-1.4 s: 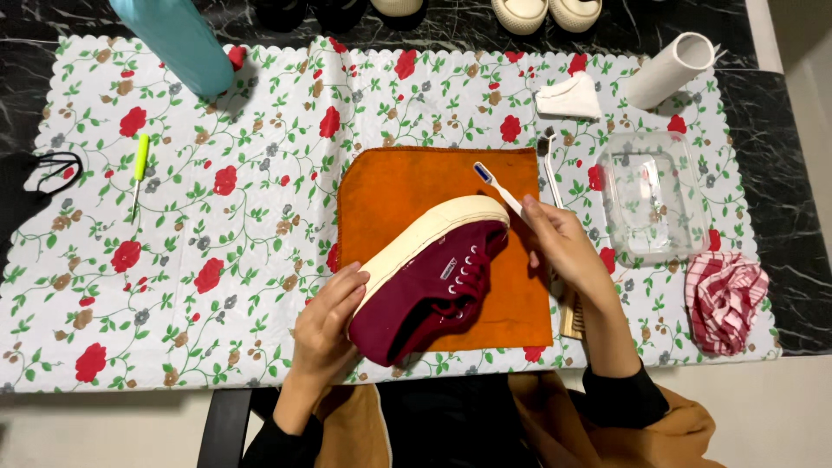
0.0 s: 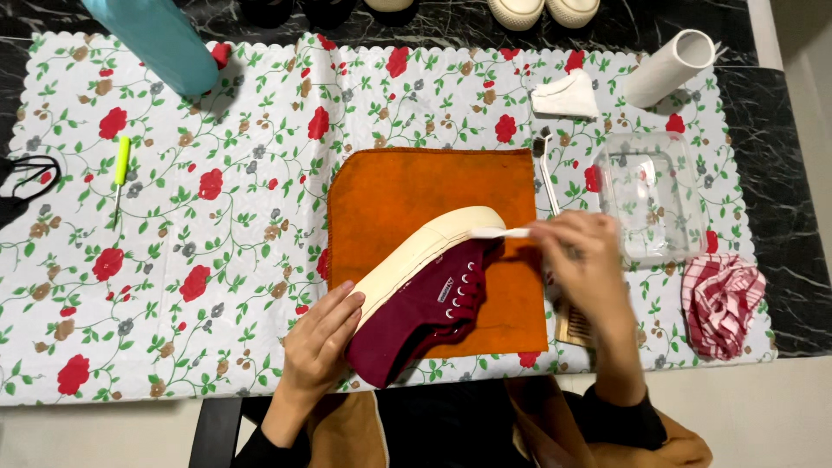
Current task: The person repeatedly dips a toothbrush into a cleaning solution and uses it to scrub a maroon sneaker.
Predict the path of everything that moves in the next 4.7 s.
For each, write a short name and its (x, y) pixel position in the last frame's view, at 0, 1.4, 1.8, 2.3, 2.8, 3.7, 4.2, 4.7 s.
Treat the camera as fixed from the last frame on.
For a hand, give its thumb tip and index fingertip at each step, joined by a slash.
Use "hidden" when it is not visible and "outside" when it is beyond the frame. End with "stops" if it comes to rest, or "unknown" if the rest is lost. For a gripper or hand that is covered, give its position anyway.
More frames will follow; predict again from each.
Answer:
white toothbrush with blue bristles: (526, 233) (505, 242) (492, 251) (480, 262) (454, 280) (499, 243) (518, 232) (516, 231)
right hand: (536, 241)/(531, 228) (511, 246)/(512, 241) (500, 254)/(500, 252) (488, 261)/(489, 257) (461, 272)/(468, 275) (505, 235)/(510, 245) (526, 227)/(530, 227) (524, 225)/(526, 222)

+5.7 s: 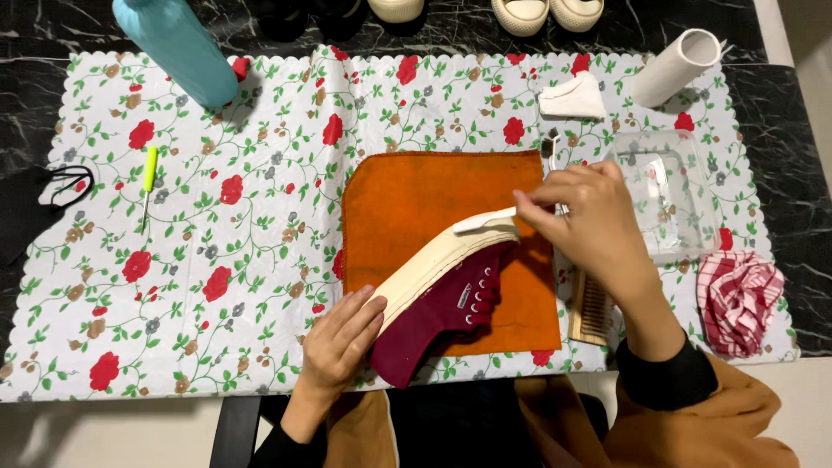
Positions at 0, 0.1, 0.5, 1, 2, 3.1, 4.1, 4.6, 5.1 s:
white toothbrush with blue bristles: (511, 212) (503, 223) (496, 210) (478, 226) (511, 250) (686, 250) (531, 238) (546, 230) (532, 241)
left hand: (376, 322)/(382, 315) (375, 323)/(382, 318) (375, 324)/(383, 317) (375, 327)/(383, 320) (375, 332)/(386, 318) (358, 319)/(362, 306) (377, 331)/(383, 323) stops
right hand: (511, 201)/(521, 207) (504, 210)/(514, 219) (497, 196)/(506, 201) (478, 211)/(493, 219) (523, 247)/(524, 262) (708, 259)/(707, 256) (550, 239)/(548, 229) (558, 231)/(555, 234) (546, 245)/(537, 241)

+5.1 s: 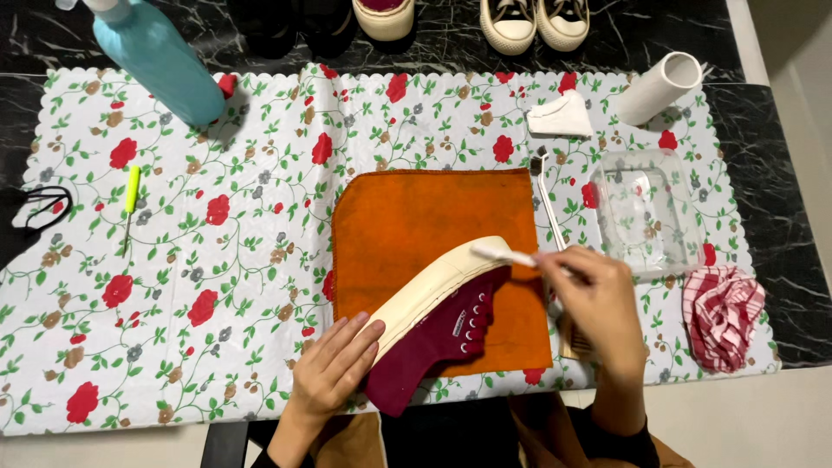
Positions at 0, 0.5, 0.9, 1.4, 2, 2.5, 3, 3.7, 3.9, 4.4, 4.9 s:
white toothbrush with blue bristles: (526, 260) (521, 272) (523, 257) (517, 263) (525, 253) (536, 255) (523, 273) (536, 269) (533, 274) (539, 271) (539, 268)
left hand: (370, 354)/(377, 347) (369, 354)/(376, 346) (368, 352)/(376, 344) (369, 351)/(377, 345) (379, 353)/(380, 352) (375, 348)/(378, 348) (366, 352)/(375, 343) (365, 345)/(368, 337) (362, 344)/(366, 336) (360, 342)/(364, 335) (356, 340)/(362, 331)
right hand: (541, 264)/(531, 260) (533, 281)/(524, 275) (536, 263)/(533, 261) (532, 265)/(528, 262) (541, 257)/(536, 258) (550, 262)/(545, 261) (533, 280)/(527, 281) (554, 279)/(542, 273) (545, 281)/(536, 284) (551, 280)/(541, 280) (551, 277)/(541, 271)

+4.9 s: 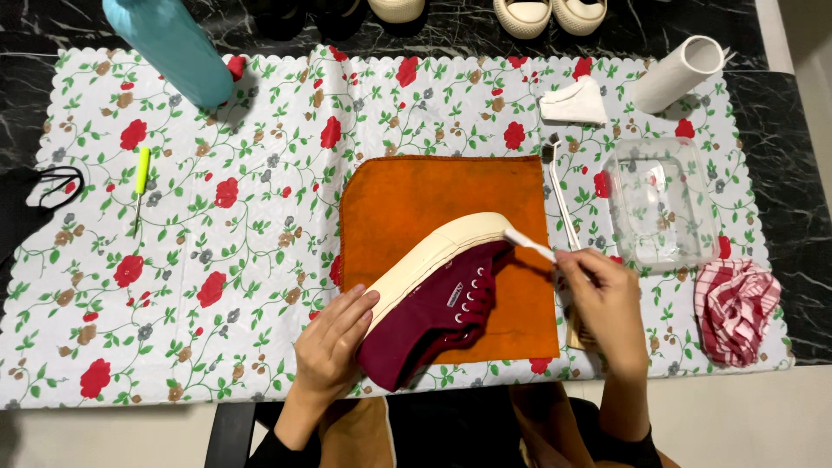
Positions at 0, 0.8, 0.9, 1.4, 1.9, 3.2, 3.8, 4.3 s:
maroon sneaker with cream sole: (426, 295) (409, 267) (406, 266) (401, 266) (402, 263) (414, 287) (416, 294) (418, 298)
white toothbrush with blue bristles: (550, 255) (697, 247) (681, 255) (699, 227) (544, 141) (521, 191) (529, 184) (528, 182)
left hand: (364, 322)/(371, 312) (387, 324)/(347, 283) (390, 322)/(346, 282) (384, 361)/(345, 281) (370, 175)/(385, 195) (467, 232)/(452, 203) (471, 240)/(456, 208) (481, 246)/(462, 213)
right hand: (562, 263)/(552, 257) (714, 258)/(716, 266) (694, 258)/(700, 269) (722, 236)/(726, 246) (561, 150)/(549, 160) (523, 193)/(527, 192) (527, 179)/(532, 189) (530, 173)/(538, 191)

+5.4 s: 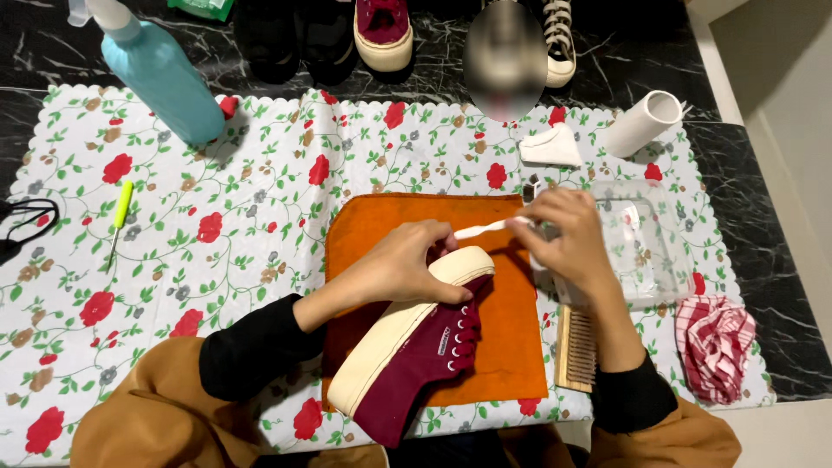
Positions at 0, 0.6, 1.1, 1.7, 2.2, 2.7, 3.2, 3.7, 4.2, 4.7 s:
white toothbrush with blue bristles: (502, 225) (504, 248) (501, 247) (494, 252) (499, 255) (502, 245) (510, 234) (510, 230) stops
left hand: (466, 299)/(448, 259) (461, 300)/(443, 260) (462, 300)/(446, 260) (463, 301)/(446, 260) (463, 300)/(446, 260) (462, 301)/(447, 260) (454, 295)/(440, 254) (448, 287)/(436, 248) stops
right hand: (507, 224)/(514, 224) (507, 245)/(515, 243) (504, 244)/(513, 242) (495, 246)/(505, 247) (502, 250)/(510, 249) (502, 241)/(511, 244) (510, 230)/(520, 235) (511, 226)/(519, 233) stops

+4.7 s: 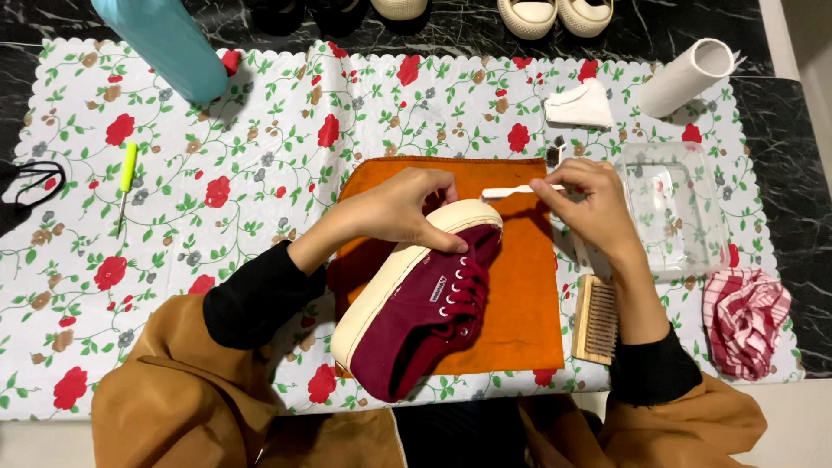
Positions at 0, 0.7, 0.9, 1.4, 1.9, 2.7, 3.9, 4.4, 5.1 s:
white toothbrush with blue bristles: (532, 189) (530, 202) (531, 193) (533, 200) (535, 196) (534, 193) (535, 193) (602, 171) (705, 266)
right hand: (531, 184)/(540, 193) (525, 198)/(533, 209) (530, 187)/(537, 203) (532, 193)/(539, 210) (532, 189)/(542, 206) (531, 187)/(540, 201) (531, 187)/(539, 203) (610, 174)/(604, 177) (715, 261)/(732, 276)

